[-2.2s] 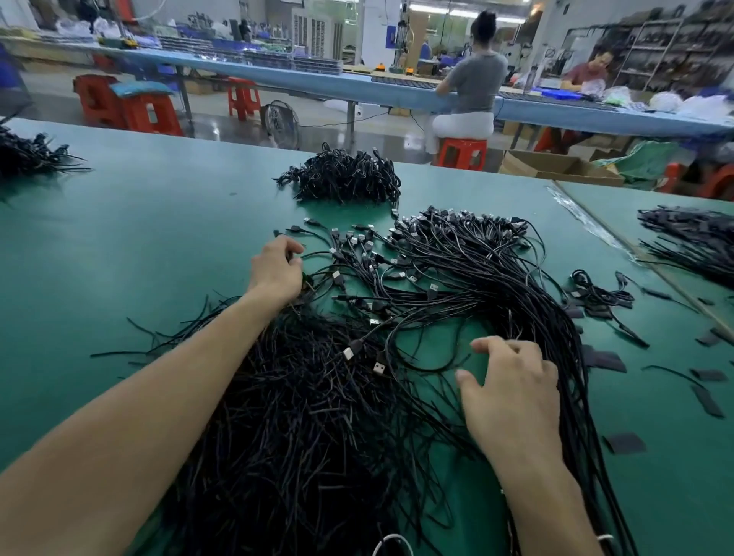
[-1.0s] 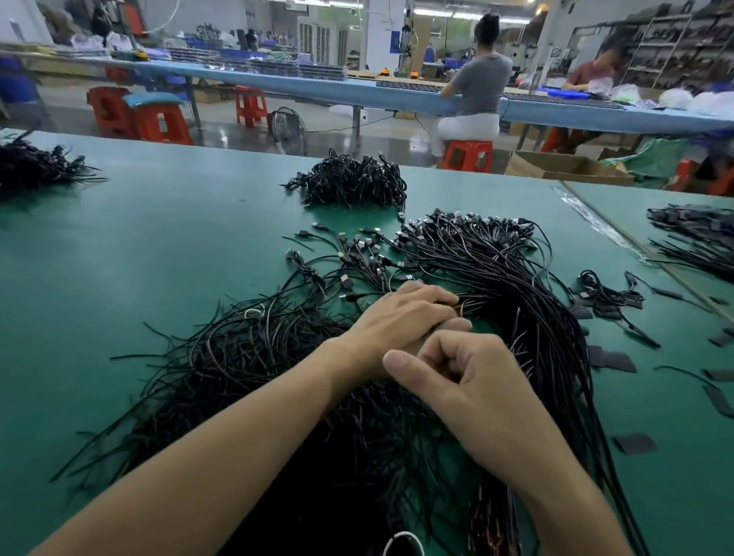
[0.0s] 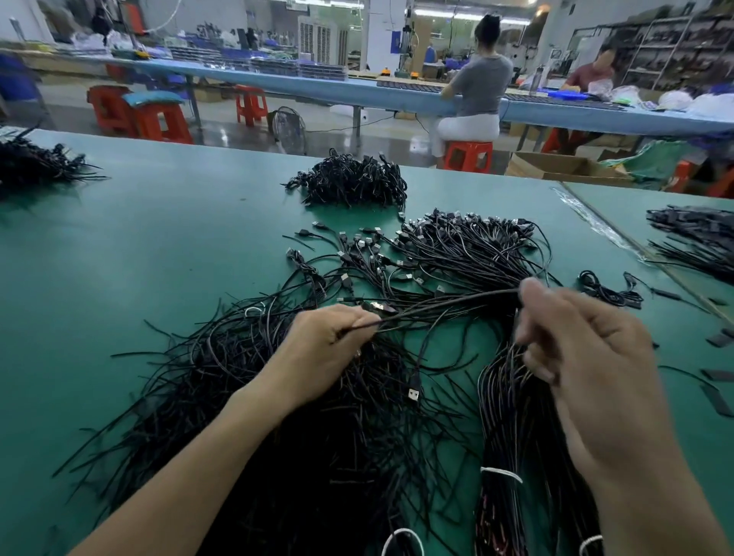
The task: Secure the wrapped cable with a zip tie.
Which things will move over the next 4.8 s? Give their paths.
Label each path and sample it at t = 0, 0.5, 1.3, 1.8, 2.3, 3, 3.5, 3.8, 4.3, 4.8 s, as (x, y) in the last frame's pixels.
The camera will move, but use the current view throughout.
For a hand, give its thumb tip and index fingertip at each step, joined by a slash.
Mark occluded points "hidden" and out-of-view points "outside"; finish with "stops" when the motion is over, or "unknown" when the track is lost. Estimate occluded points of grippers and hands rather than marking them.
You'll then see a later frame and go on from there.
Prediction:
black USB cable: (401, 314) (357, 307) (422, 362) (328, 313) (373, 348) (346, 353) (358, 369) (320, 363) (342, 334) (349, 348)
left hand: (377, 323)/(377, 340) (373, 301)/(334, 347) (432, 404)/(356, 450) (330, 263)/(371, 264) (391, 317)/(391, 372) (345, 278)/(393, 277) (401, 312)/(362, 389) (336, 261)/(324, 311) (346, 277)/(384, 280) (367, 294)/(396, 318)
right hand: (520, 283)/(516, 347) (450, 364)/(463, 311) (519, 279)/(484, 298) (379, 365)/(380, 398) (392, 347)/(394, 386) (359, 379)/(373, 413) (393, 336)/(395, 348) (385, 350)/(383, 398) (358, 378)/(367, 418) (351, 389)/(364, 421)

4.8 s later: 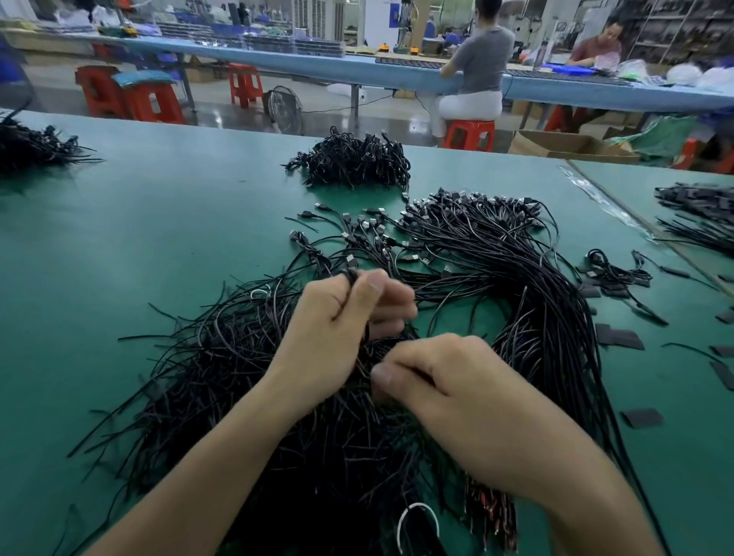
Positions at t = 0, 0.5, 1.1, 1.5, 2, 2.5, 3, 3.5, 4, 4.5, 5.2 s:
black USB cable: (364, 327) (373, 374) (382, 367) (358, 318) (340, 303) (344, 299) (357, 305) (386, 330) (372, 329) (368, 373) (389, 409)
black twist tie: hidden hidden hidden hidden hidden hidden (438, 321) (369, 318) (364, 332) (375, 341) (392, 377)
left hand: (380, 272)/(409, 297) (421, 311)/(369, 373) (411, 309)/(448, 359) (368, 270)/(384, 325) (341, 254)/(353, 312) (333, 247)/(368, 303) (348, 247)/(367, 337) (386, 289)/(437, 286) (365, 260)/(374, 347) (390, 277)/(384, 372) (441, 448)/(435, 424)
right hand: (367, 368)/(380, 400) (422, 346)/(435, 338) (394, 332)/(412, 333) (432, 311)/(434, 329) (390, 380)/(404, 388) (404, 374)/(402, 386) (444, 318)/(440, 332) (393, 322)/(405, 300) (373, 342)/(383, 345) (386, 344)/(386, 334) (388, 376)/(391, 376)

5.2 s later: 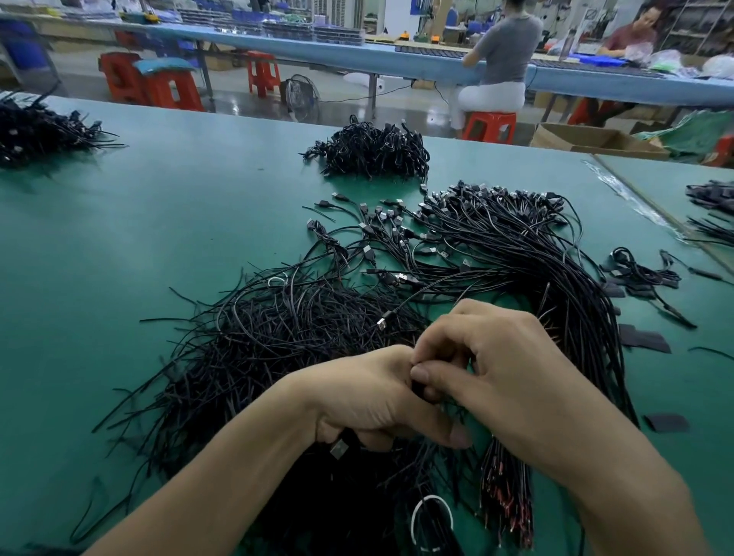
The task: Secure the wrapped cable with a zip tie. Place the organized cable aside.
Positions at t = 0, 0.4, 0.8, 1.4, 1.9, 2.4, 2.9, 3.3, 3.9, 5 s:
black USB cable: (407, 401) (400, 344) (394, 284) (400, 308) (426, 324) (433, 296) (419, 287) (416, 320) (339, 231) (327, 235)
black twist tie: (413, 369) (424, 311) (442, 281) (440, 300) (455, 303) (453, 297) (437, 304) (437, 317) hidden hidden
left hand: (460, 443)/(454, 418) (430, 325)/(436, 320) (435, 286)/(452, 257) (399, 270)/(438, 276) (445, 323)/(458, 298) (438, 316)/(467, 321) (439, 308)/(444, 307) (424, 334)/(444, 315) (348, 236)/(339, 235) (344, 253)/(363, 252)
right hand: (408, 368)/(412, 369) (435, 305)/(431, 310) (443, 274)/(427, 283) (433, 294)/(412, 303) (457, 301)/(445, 319) (453, 293)/(440, 306) (421, 305)/(413, 314) (427, 316)/(424, 328) (471, 331)/(473, 324) (491, 323)/(511, 294)

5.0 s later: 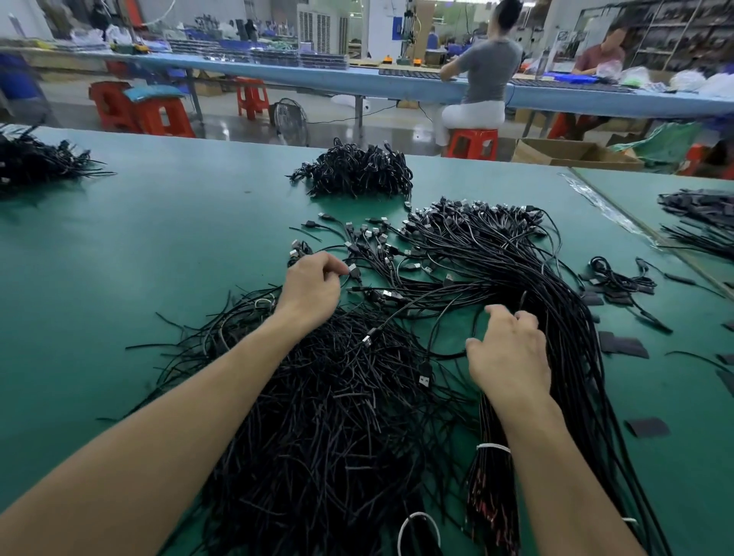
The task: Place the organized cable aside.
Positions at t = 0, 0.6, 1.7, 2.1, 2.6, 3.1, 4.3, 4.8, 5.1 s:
black USB cable: (384, 287) (411, 300) (453, 283) (358, 283) (396, 283) (371, 335) (357, 322) (368, 357) (375, 339)
left hand: (329, 272)/(347, 271) (383, 300)/(401, 303) (430, 266)/(407, 289) (371, 275)/(353, 311) (414, 299)/(368, 329) (411, 276)/(424, 341) (359, 265)/(385, 252) (413, 314)/(379, 373) (414, 306)/(370, 357)
right hand: (473, 336)/(492, 307) (492, 330)/(509, 295) (528, 276)/(521, 299) (489, 330)/(502, 295) (495, 277)/(475, 298) (386, 342)/(387, 374) (385, 347)/(405, 381) (399, 346)/(415, 372) (462, 318)/(458, 368)

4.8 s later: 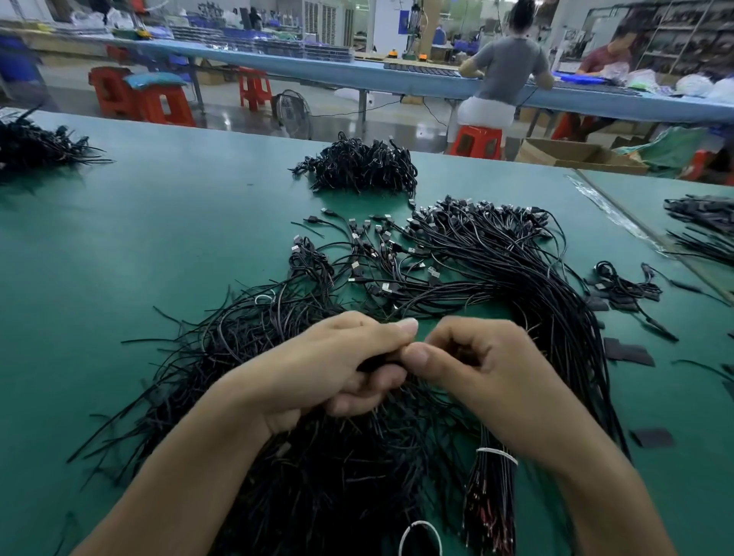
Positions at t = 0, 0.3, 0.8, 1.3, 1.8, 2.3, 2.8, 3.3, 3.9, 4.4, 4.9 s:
black USB cable: (374, 362) (381, 344) (401, 334) (354, 325) (345, 295) (381, 345) (394, 342) (372, 386) (413, 361) (399, 359) (356, 310)
left hand: (420, 318)/(386, 380) (423, 310)/(377, 363) (416, 295)/(362, 351) (338, 221)/(351, 267) (367, 213)/(354, 270) (419, 262)/(439, 336) (412, 297)/(427, 335) (436, 322)/(383, 381) (432, 296)/(401, 363) (422, 300)/(434, 377) (357, 257)/(377, 306)
right hand: (408, 353)/(422, 378) (475, 325)/(467, 376) (454, 308)/(434, 353) (496, 310)/(452, 363) (477, 292)/(472, 282) (434, 306)/(423, 331) (408, 356)/(410, 375) (431, 344)/(432, 347) (423, 327)/(434, 334) (409, 333)/(418, 340) (389, 412)/(413, 413)

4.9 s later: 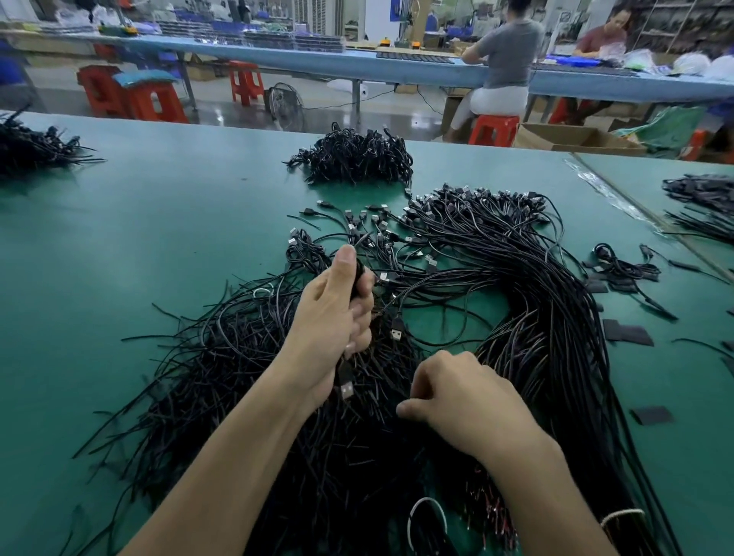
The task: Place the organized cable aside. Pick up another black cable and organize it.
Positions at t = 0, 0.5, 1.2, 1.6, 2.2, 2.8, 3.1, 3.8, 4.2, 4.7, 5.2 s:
black USB cable: (353, 298) (354, 294) (397, 311) (393, 314) (382, 298) (368, 383) (366, 396) (380, 383) (423, 290) (404, 302) (442, 310)
black twist tie: hidden (426, 386) (445, 275) (387, 302) (393, 304) (389, 337) (391, 339) (412, 334) (436, 294) (417, 302) (448, 297)
left hand: (352, 245)/(374, 294) (344, 242)/(377, 310) (404, 271)/(431, 318) (392, 254)/(459, 267) (360, 243)/(429, 287) (409, 289)/(389, 352) (456, 395)/(433, 378) (439, 372)/(433, 353) (431, 301)/(443, 268) (387, 299)/(418, 262) (444, 317)/(421, 285)
right hand: (390, 399)/(414, 399) (415, 396)/(417, 380) (445, 281)/(452, 281) (413, 318)/(401, 306) (407, 315)/(398, 312) (394, 334)/(388, 339) (403, 348)/(395, 346) (418, 332)/(412, 344) (440, 285)/(434, 291) (412, 302)/(403, 315) (451, 290)/(444, 299)

